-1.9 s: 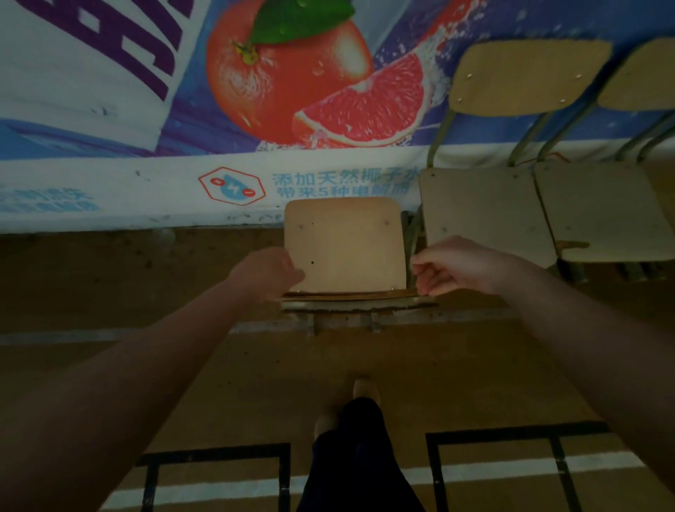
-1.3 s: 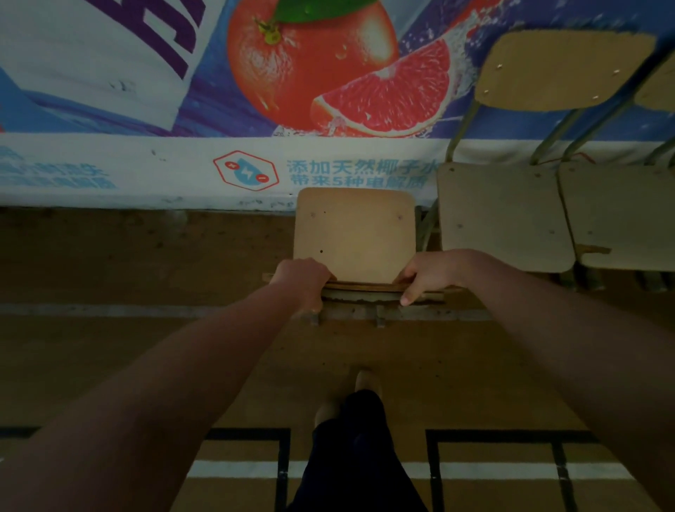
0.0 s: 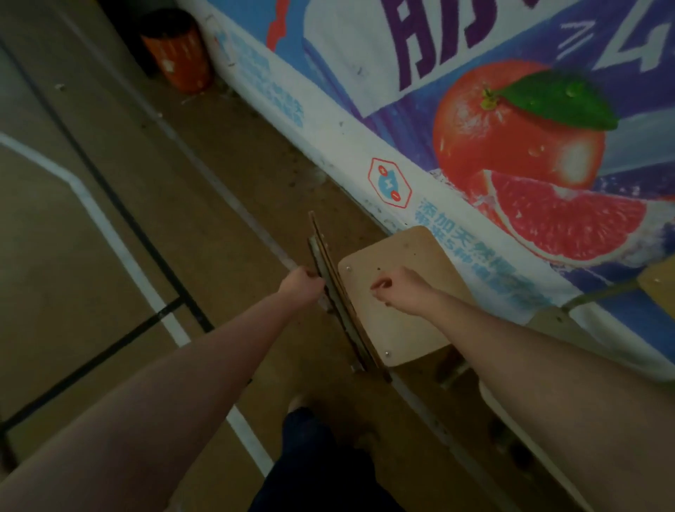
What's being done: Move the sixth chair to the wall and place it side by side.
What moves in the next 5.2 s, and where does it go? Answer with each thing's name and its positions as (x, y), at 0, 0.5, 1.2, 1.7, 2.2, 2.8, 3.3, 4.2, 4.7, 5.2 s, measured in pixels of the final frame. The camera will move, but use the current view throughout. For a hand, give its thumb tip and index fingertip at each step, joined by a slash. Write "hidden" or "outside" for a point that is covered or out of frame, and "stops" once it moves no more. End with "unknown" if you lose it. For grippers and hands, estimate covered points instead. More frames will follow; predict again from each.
wooden school chair with tan seat: (385, 306) (390, 303) (405, 301) (433, 275) (427, 241) (493, 269) (504, 262) (503, 250) (497, 248) (499, 245)
left hand: (320, 277)/(315, 278) (302, 285)/(303, 285) (376, 320)/(356, 308) (400, 223)/(389, 202) (432, 150)/(451, 155) (519, 167)/(541, 178) (537, 176)/(553, 192) (517, 171)/(556, 156) (516, 191)/(532, 165) (532, 169)/(506, 186)
right hand: (372, 289)/(368, 287) (352, 247)/(317, 231) (329, 263)/(309, 268) (447, 186)/(439, 185) (522, 187)/(513, 181) (608, 221)/(597, 216) (605, 228)/(599, 228) (588, 245)/(606, 196) (584, 242)/(613, 202) (588, 208)/(581, 223)

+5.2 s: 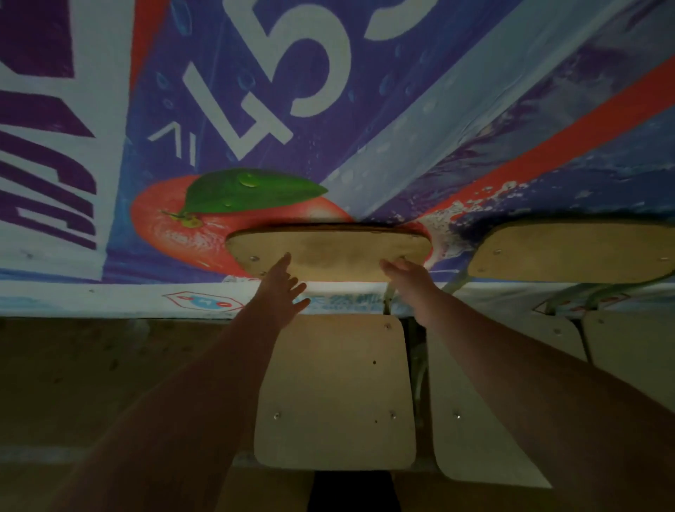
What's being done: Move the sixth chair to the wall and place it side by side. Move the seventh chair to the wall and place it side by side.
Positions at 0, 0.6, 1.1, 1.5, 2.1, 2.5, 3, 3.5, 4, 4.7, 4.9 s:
wooden school chair with tan seat: (335, 357) (334, 344) (350, 348) (357, 345) (375, 369) (375, 369) hidden hidden hidden hidden hidden
left hand: (296, 258)/(293, 274) (271, 244)/(291, 264) (296, 250)/(316, 267) (305, 249)/(322, 267) (340, 188)/(347, 190) outside unknown
right hand: (377, 260)/(385, 265) (389, 250)/(369, 266) (418, 254)/(391, 272) (425, 253)/(400, 276) (436, 241)/(430, 236) outside unknown

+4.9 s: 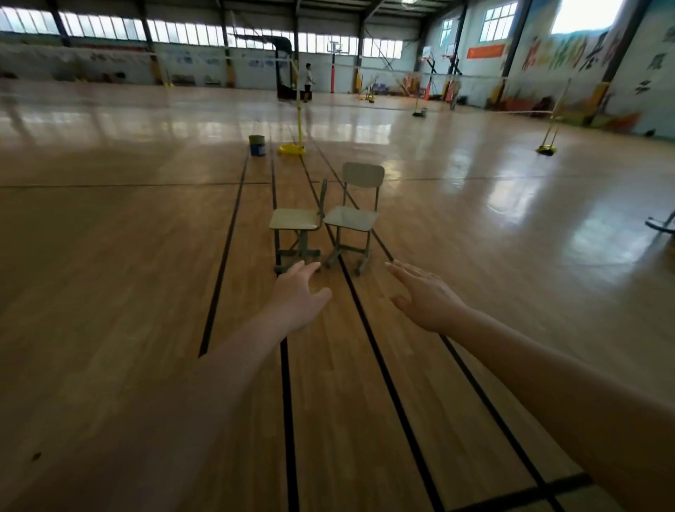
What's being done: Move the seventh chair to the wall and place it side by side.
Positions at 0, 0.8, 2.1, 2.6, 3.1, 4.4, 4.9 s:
left hand: (330, 283)/(318, 258) (345, 190)/(338, 181) (358, 152)/(354, 149) (361, 150)/(357, 150) (373, 142)/(370, 143) (392, 137)/(389, 140) (388, 138)/(383, 141)
right hand: (390, 293)/(386, 258) (386, 206)/(385, 190) (382, 159)/(380, 153) (380, 157)/(377, 152) (392, 149)/(392, 145) (409, 140)/(405, 137) (406, 134)/(400, 131)

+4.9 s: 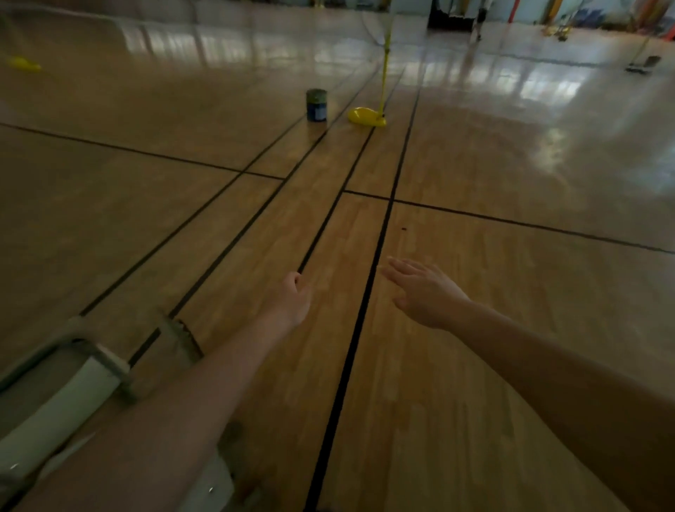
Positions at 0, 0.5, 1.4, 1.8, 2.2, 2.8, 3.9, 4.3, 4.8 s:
wooden school chair with pale grey seat: (190, 464) (190, 464) (190, 464) (149, 480) (159, 481) (137, 496) outside (143, 506) (147, 510)
left hand: (308, 279)/(298, 275) (214, 266)/(206, 274) (190, 347)/(164, 370) (220, 368)/(185, 380) (213, 377)/(204, 369) (150, 402)/(124, 413) (65, 511)/outside (66, 464)/(95, 483) (84, 477)/(98, 482)
right hand: (392, 292)/(379, 259) (268, 252)/(245, 233) (205, 271)/(166, 275) (187, 326)/(150, 349) (190, 330)/(166, 349) (129, 355)/(104, 376) (83, 403)/(44, 419) (124, 388)/(95, 402) (126, 390)/(99, 411)

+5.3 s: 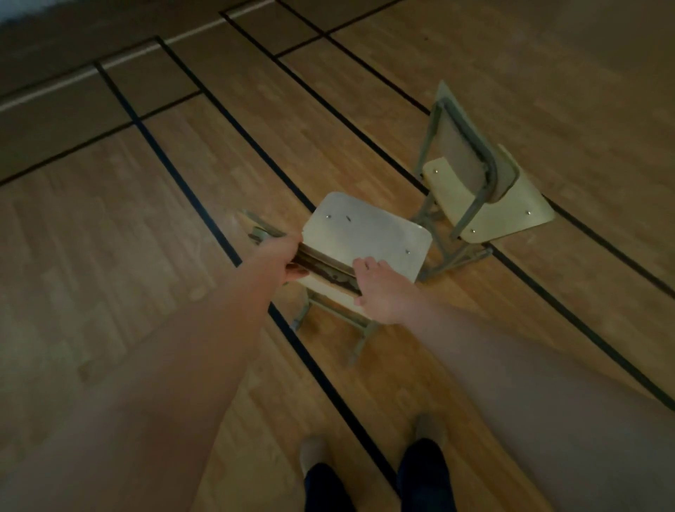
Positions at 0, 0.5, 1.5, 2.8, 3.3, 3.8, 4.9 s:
wooden school chair with pale grey seat: (353, 259) (327, 285) (358, 219) (364, 169) (328, 70) outside outside
left hand: (303, 239)/(300, 249) (290, 279)/(284, 286) (340, 153)/(332, 164) (355, 94)/(349, 119) outside outside outside
right hand: (355, 293)/(352, 266) (299, 337)/(312, 343) (400, 178)/(388, 208) (429, 129)/(433, 151) outside outside outside

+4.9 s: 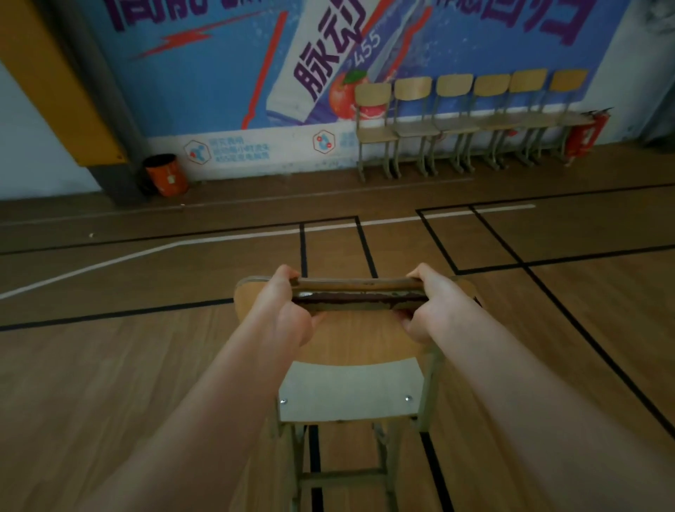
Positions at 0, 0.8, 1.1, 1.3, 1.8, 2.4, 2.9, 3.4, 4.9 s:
wooden school chair with pale grey seat: (353, 378) (353, 211) (360, 181) (354, 162) (338, 132) (332, 106) (326, 91) (325, 88) (321, 105)
left hand: (310, 267)/(309, 283) (334, 164)/(332, 173) (342, 138)/(338, 150) (337, 127)/(334, 137) (327, 106)/(325, 112) (320, 88)/(320, 93) (318, 76)/(316, 79) (316, 76)/(315, 79) (314, 107)/(313, 109)
right hand: (399, 271)/(404, 283) (382, 162)/(386, 170) (382, 139)/(385, 147) (373, 125)/(376, 132) (356, 103)/(359, 109) (342, 84)/(344, 87) (337, 74)/(338, 77) (333, 74)/(334, 78) (332, 104)/(334, 109)

